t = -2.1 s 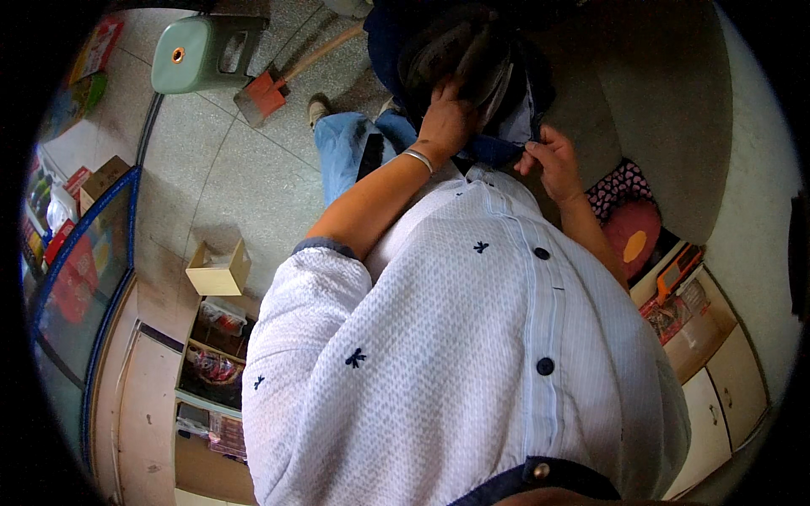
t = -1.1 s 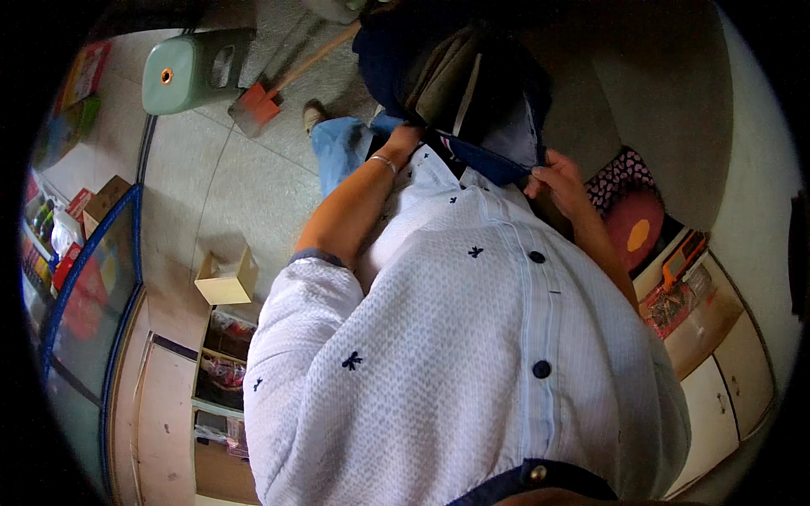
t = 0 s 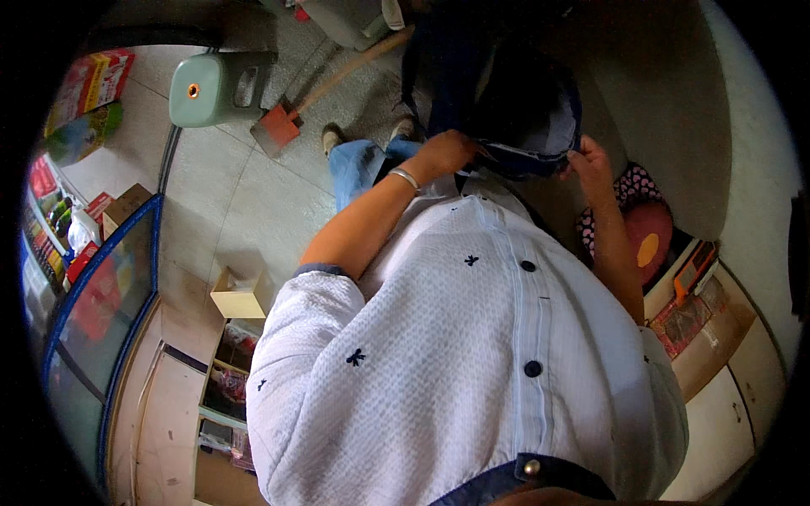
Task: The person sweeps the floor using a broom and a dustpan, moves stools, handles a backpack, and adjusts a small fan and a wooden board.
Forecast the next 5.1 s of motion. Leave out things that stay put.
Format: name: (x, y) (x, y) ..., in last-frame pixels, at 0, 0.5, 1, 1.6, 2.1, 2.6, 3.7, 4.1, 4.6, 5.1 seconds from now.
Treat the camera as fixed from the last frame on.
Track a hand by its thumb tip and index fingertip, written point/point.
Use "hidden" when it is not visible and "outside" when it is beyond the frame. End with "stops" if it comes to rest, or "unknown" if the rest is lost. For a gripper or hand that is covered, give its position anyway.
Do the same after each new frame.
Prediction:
dark blue backpack: (491, 95) (495, 78) (496, 76) (492, 129) (591, 94) (599, 108) hidden hidden hidden hidden
left hand: (469, 158)/(471, 155) (501, 166)/(501, 163) (491, 148)/(475, 144) (450, 172)/(439, 167) (555, 74)/(552, 67) (262, 173)/(262, 179) (238, 176)/(243, 177) (222, 106)/(226, 108) (221, 71)/(224, 71) (210, 9)/(210, 10)
right hand: (565, 152)/(571, 159) (516, 156)/(508, 143) (496, 148)/(496, 145) (576, 124)/(573, 124) (662, 143)/(657, 136) (590, 93)/(594, 98) unknown

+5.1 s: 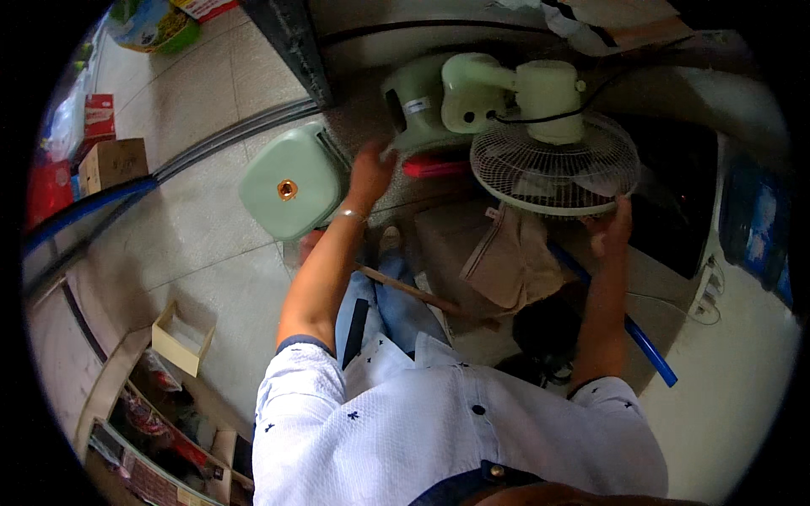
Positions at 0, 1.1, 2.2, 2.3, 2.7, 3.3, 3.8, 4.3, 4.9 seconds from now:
pale green table fan: (542, 137) (521, 76) (542, 90) (548, 95) (551, 84) (559, 114) (624, 183) (738, 297) (701, 264)
pale green plastic stool: (295, 183) (295, 183) (295, 183) (295, 183) (295, 183) (291, 189) (322, 172) (411, 155) (446, 99)
left hand: (394, 152)/(387, 142) (547, 199)/(551, 178) (311, 203)/(292, 187) (309, 196)/(288, 180) (309, 190)/(281, 168) (247, 222)/(253, 219) (276, 203)/(284, 194) (332, 200)/(344, 190) (412, 97)/(403, 105)
right hand: (622, 194)/(616, 186) (607, 71)/(616, 72) (440, 89)/(471, 80) (452, 69)/(484, 65) (477, 52)/(491, 48) (479, 103)/(491, 87) (567, 158)/(578, 132) (772, 279)/(780, 238) (752, 297)/(756, 256)

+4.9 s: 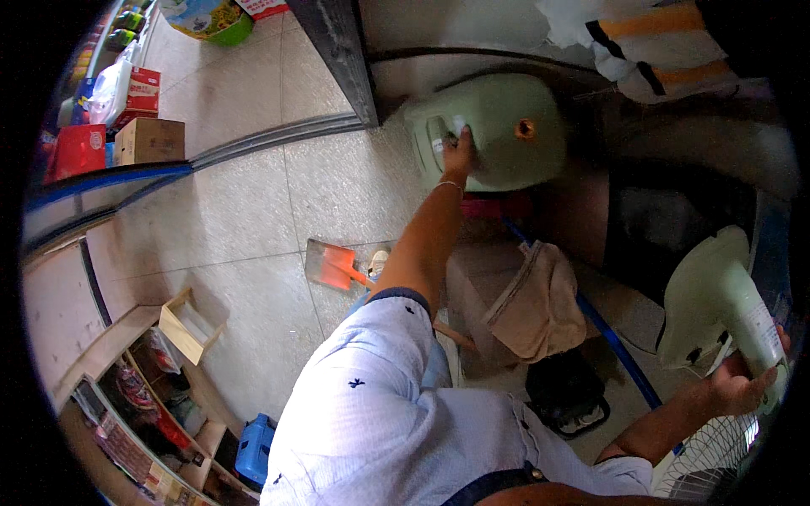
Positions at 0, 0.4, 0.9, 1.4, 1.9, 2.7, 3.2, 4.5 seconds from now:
pale green table fan: (734, 335) (689, 278) (652, 250) (576, 214) (404, 164) (241, 218) (250, 211) (227, 179)
pale green plastic stool: (491, 132) (463, 131) (423, 177) (301, 194) (336, 203) stops
red broom with blue handle: (592, 314) (592, 314) (592, 314) (592, 314) (592, 314) (592, 314) (600, 307) (522, 260)
left hand: (456, 126)/(447, 133) (425, 142)/(421, 147) (359, 185)/(374, 185) (248, 230)/(256, 224) (236, 323)/(196, 283) (241, 359)/(201, 308) (323, 339)/(329, 325) (184, 292)/(158, 253)
right hand: (776, 373)/(786, 327) (747, 325)/(758, 286) (687, 249)/(693, 214) (449, 194)/(453, 168) (268, 202)/(270, 189) (394, 299)/(389, 286) (633, 359)/(638, 355) (547, 331)/(548, 336)

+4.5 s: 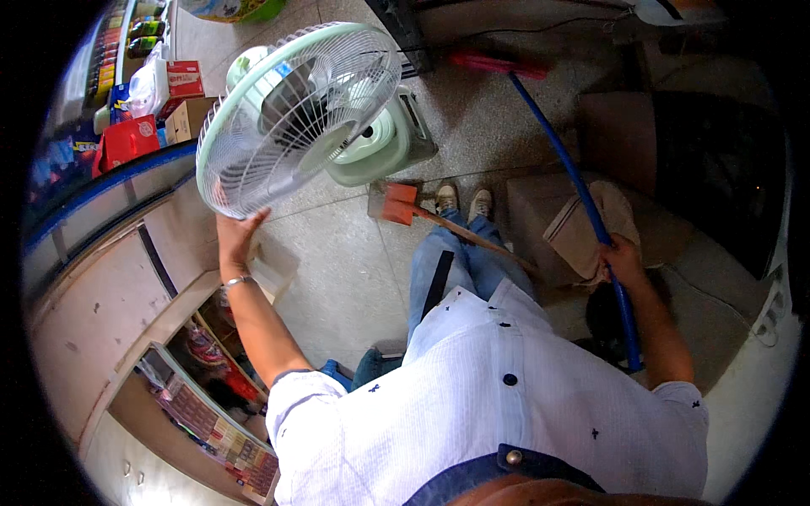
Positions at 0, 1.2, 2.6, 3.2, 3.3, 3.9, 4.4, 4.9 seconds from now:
pale green table fan: (304, 116) (301, 142) (308, 145) stops
red broom with blue handle: (576, 180) (573, 202) (655, 107) (723, 129) (710, 116) (647, 116) (651, 170) (612, 255)
orange dustpan with wooden handle: (420, 213) (420, 213) (420, 213) (420, 213) (420, 213) (388, 229) (387, 246) (350, 220)
left hand: (267, 213)/(240, 185) (290, 224)/(253, 204) (550, 220)/(556, 163) (716, 263)/(722, 238) (673, 211)/(679, 187) (511, 256)/(509, 252) (433, 261)/(429, 251) (360, 249)/(353, 247)
right hand: (601, 246)/(602, 251) (599, 247)/(600, 242) (557, 120)/(574, 117) (688, 148)/(683, 132) (686, 138)/(681, 122) (676, 153)/(673, 134) (605, 189)/(606, 159) (591, 236)/(597, 205)

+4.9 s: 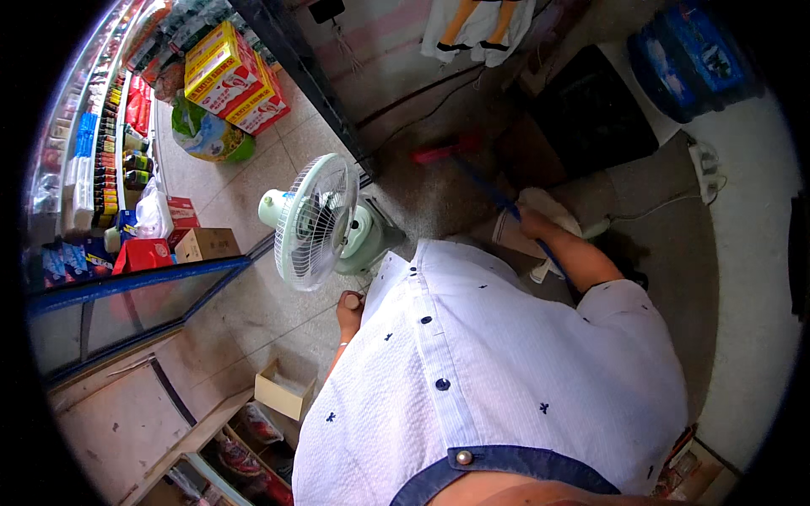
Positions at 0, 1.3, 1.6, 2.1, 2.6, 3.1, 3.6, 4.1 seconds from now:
red broom with blue handle: (491, 192) (519, 110) (538, 60) (526, 83) (531, 70) (551, 41) (527, 81) (501, 124)
orange dustpan with wooden handle: (352, 301) (391, 275) (388, 271) (393, 275) (389, 271) (391, 269) (398, 259) (392, 256)
left hand: (364, 297)/(359, 297) (409, 275)/(400, 275) (406, 274)/(398, 274) (414, 285)/(406, 282) (410, 282)/(401, 280) (415, 284)/(405, 281) (414, 276)/(409, 274) (406, 263)/(398, 262)
right hand: (522, 224)/(516, 203) (551, 96)/(544, 95) (563, 49)/(560, 48) (543, 79)/(541, 76) (554, 63)/(558, 62) (553, 27)/(559, 26) (541, 83)/(546, 84) (524, 111)/(526, 114)

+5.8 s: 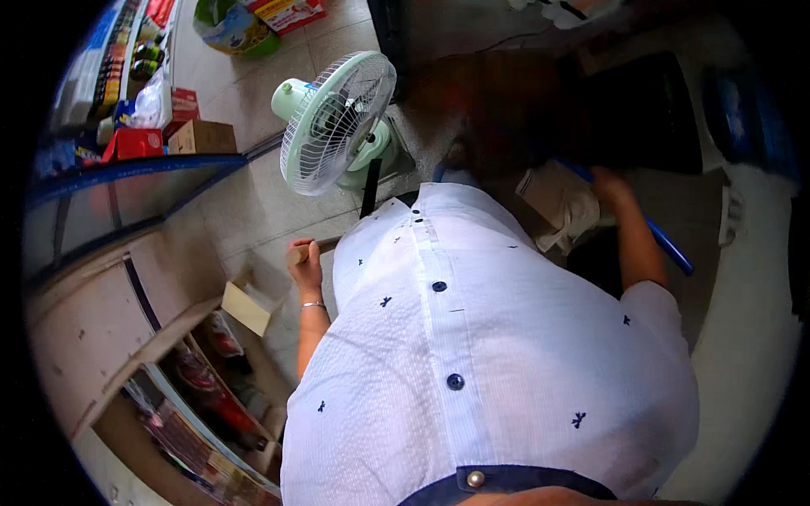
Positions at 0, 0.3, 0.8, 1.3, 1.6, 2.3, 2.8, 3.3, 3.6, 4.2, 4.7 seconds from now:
red broom with blue handle: (572, 167) (564, 217) (530, 281) (528, 342) (506, 389) (531, 351) (543, 314) (572, 255) (572, 255) hidden hidden
orange dustpan with wooden handle: (314, 249) (332, 246) (369, 281) (435, 309) (477, 336) (513, 349) (575, 302) (504, 256) (504, 256) hidden hidden
left hand: (313, 245)/(310, 244) (326, 239)/(323, 237) (352, 285)/(350, 283) (425, 306)/(415, 306) (488, 323)/(479, 320) (581, 342)/(584, 333) (565, 320)/(579, 305) (465, 191)/(466, 188) (440, 136)/(437, 137) (493, 117)/(494, 107) (488, 117)/(490, 111)
right hand: (589, 182)/(592, 172) (584, 251)/(587, 247) (548, 299)/(548, 287) (540, 364)/(538, 357) (514, 409)/(513, 403) (556, 327)/(563, 321) (506, 300)/(512, 294) (515, 215)/(515, 214) (563, 166)/(562, 161) unknown

